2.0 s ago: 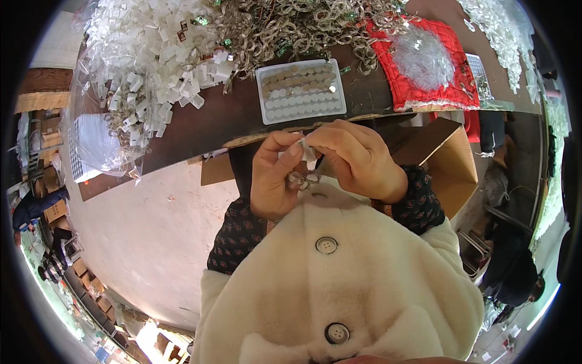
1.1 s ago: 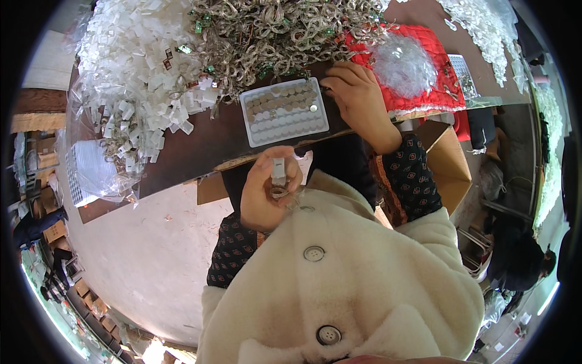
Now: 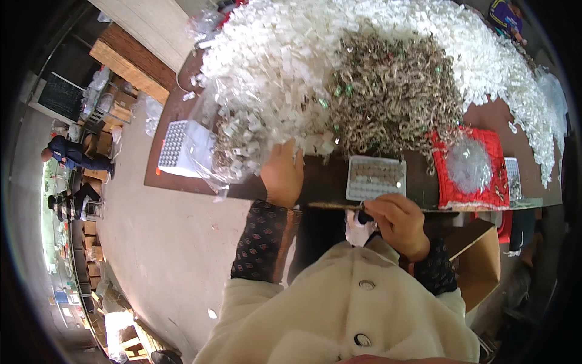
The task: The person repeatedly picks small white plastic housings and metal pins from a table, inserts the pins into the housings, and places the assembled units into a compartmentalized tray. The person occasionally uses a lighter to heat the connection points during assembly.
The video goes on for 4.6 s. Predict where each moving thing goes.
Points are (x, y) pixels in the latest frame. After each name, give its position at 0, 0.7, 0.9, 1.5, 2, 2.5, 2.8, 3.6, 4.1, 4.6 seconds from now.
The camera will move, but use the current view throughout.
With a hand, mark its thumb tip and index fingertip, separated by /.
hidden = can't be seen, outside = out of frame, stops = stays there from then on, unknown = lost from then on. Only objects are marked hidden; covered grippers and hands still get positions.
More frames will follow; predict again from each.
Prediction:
white hinged plastic housing: hidden hidden (323, 175) (342, 199) (338, 202) (333, 192) (337, 192) stops
small white plastic housing piece: hidden (294, 170) (298, 186) (321, 218) (321, 221) (318, 220) (321, 222) (318, 220) (318, 217) (319, 214)
coiled light wire with circuit board: (360, 207) (359, 212) (359, 213) (367, 211) (362, 225) (354, 227) (353, 225) (353, 227) (350, 224) (355, 221)
left hand: (300, 150)/(293, 142) (297, 162)/(293, 161) (312, 180)/(310, 179) (349, 212)/(347, 198) (348, 216)/(343, 199) (340, 210)/(330, 199) (339, 207)/(330, 200) (335, 209)/(328, 203) (334, 206)/(332, 201) (333, 206)/(335, 201)
right hand: (371, 209)/(369, 203) (363, 208)/(362, 201) (360, 206)/(360, 198) (370, 201)/(368, 190) (360, 211)/(358, 203) (351, 215)/(350, 200) (356, 213)/(358, 195) (351, 214)/(359, 202) (367, 217)/(367, 198) (397, 185)/(396, 177)

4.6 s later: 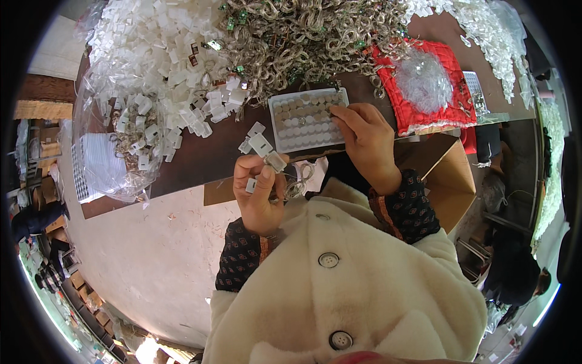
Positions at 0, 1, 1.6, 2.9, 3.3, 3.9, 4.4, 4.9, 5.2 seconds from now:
white hinged plastic housing: (267, 152) (281, 145) (284, 147) (285, 170) (287, 164) (299, 166) (323, 169) (310, 173) (309, 179)
small white plastic housing piece: (251, 186) (262, 181) (262, 181) (263, 185) (269, 182) (276, 177) (290, 182) (276, 190) (276, 189)
coiled light wire with circuit board: (298, 180) (301, 192) (303, 189) (295, 207) (297, 200) (307, 199) (327, 201) (314, 202) (305, 206)
left hand: (265, 169)/(266, 162) (285, 171)/(283, 157) (279, 169)/(281, 157) (269, 170)/(278, 160) (275, 168)/(292, 162) (283, 167)/(294, 156) (317, 174)/(319, 162) (303, 179)/(300, 165) (302, 180)/(300, 170)
right hand: (340, 119)/(337, 109) (305, 177)/(290, 161) (301, 155)/(300, 150) (298, 174)/(289, 170) (312, 188)/(301, 164) (414, 112)/(417, 106) (349, 160)/(351, 156) (326, 170)/(323, 164) (320, 174)/(318, 168)

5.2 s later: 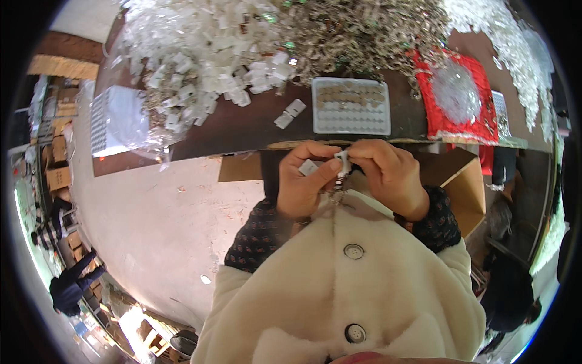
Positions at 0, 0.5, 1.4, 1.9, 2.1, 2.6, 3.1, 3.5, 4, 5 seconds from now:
white hinged plastic housing: (343, 162) (329, 152) hidden hidden hidden hidden hidden hidden hidden hidden
small white plastic housing piece: (308, 167) (289, 158) hidden hidden hidden hidden hidden hidden hidden hidden
white hinged plastic housing: (289, 114) (289, 114) (289, 114) (338, 160) (356, 162) (351, 157) (347, 151) (341, 131) (320, 128) (307, 139)
coiled light wire with circuit board: hidden hidden hidden (423, 90) (423, 90) (415, 96) (429, 99) (385, 159) (355, 158) (362, 173)
left hand: (336, 162)/(335, 152) (319, 149)/(320, 141) (284, 114)/(273, 99) (340, 172)/(334, 154) (349, 164)/(352, 156) (344, 160)/(347, 157) (341, 162)/(343, 153) (345, 154)/(335, 134) (325, 148)/(316, 132) (321, 162)/(304, 149)
right hand: (354, 159)/(355, 152) (342, 151)/(344, 145) (342, 159)/(342, 150) (354, 155)/(352, 147) (389, 128)/(387, 117) (424, 79)/(431, 81) (429, 85)/(432, 82) (374, 146)/(371, 137) (351, 146)/(349, 131) (337, 165)/(339, 153)

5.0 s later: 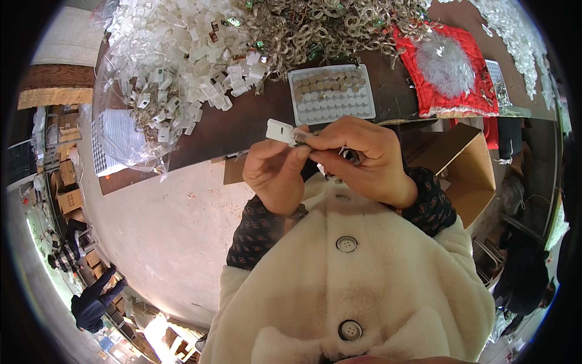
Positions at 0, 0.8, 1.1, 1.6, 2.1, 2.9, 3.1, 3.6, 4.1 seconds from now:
white hinged plastic housing: (286, 134) (278, 121) (286, 114) (282, 118) (280, 129) (278, 130) (278, 125) (288, 123) (271, 124)
coiled light wire with circuit board: (338, 162) (316, 166) (314, 156) (321, 162) (326, 154) (319, 163) (315, 162) (315, 162) (291, 161)
left hand: (302, 155)/(282, 144) (282, 143)/(274, 132) (290, 137)/(285, 121) (288, 138)/(278, 126) (290, 145)/(274, 140) (280, 147)/(271, 138) (284, 146)/(272, 137) (288, 143)/(285, 134) (263, 137)/(265, 128)
right hand: (318, 156)/(316, 144) (308, 144)/(303, 131) (316, 139)/(305, 127) (311, 146)/(302, 127) (308, 144)/(305, 125) (304, 145)/(306, 126) (308, 145)/(302, 137) (319, 142)/(310, 128) (308, 105)/(299, 97)

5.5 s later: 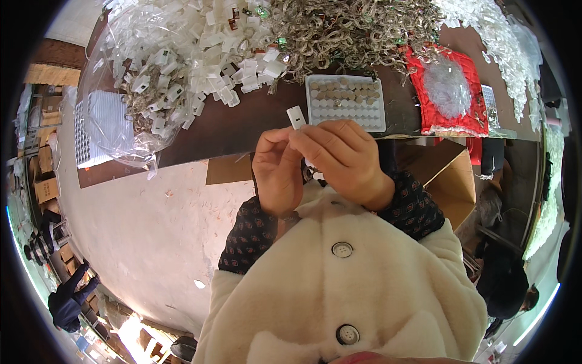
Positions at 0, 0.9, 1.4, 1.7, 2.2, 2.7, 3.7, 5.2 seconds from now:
white hinged plastic housing: (297, 121) (304, 124) (306, 128) (310, 138) (316, 149) (317, 146) (331, 148) (354, 165)
coiled light wire with circuit board: (311, 172) (320, 168) (318, 182) (308, 186) (317, 181) (321, 184) (331, 180) (349, 197)
left hand: (291, 142)/(289, 130) (294, 139)/(295, 128) (293, 146)/(297, 137) (298, 147)/(301, 141) (296, 144)/(313, 137) (299, 146)/(333, 141) (316, 142)/(327, 145) (340, 167)/(345, 157)
right hand: (314, 153)/(297, 133) (331, 120)/(332, 111) (319, 148)/(314, 136) (326, 150)/(324, 126) (331, 158)/(328, 152) (332, 164)/(331, 148) (437, 100)/(438, 96) (407, 144)/(406, 139)

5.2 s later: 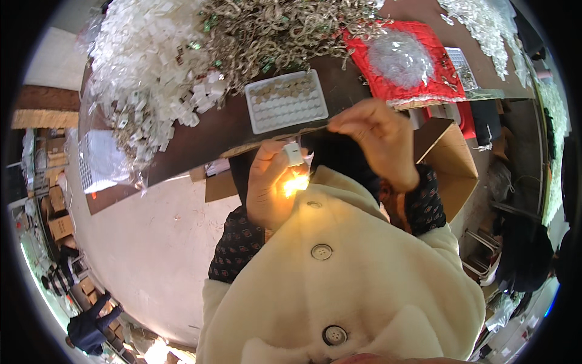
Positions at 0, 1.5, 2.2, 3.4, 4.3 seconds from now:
coiled light wire with circuit board: (294, 185) (286, 172) (292, 184) hidden hidden
white hinged plastic housing: hidden hidden hidden (213, 146) (261, 137)
coiled light wire with circuit board: hidden hidden hidden (285, 129) (285, 151)
left hand: (277, 158)/(284, 148) (291, 143)/(304, 138) (283, 143)/(299, 128) (230, 128)/(220, 121) (253, 143)/(261, 137)
right hand: (349, 122)/(347, 118) (372, 86)/(369, 77) (359, 82)/(353, 69) (300, 139)/(283, 126) (278, 143)/(269, 137)

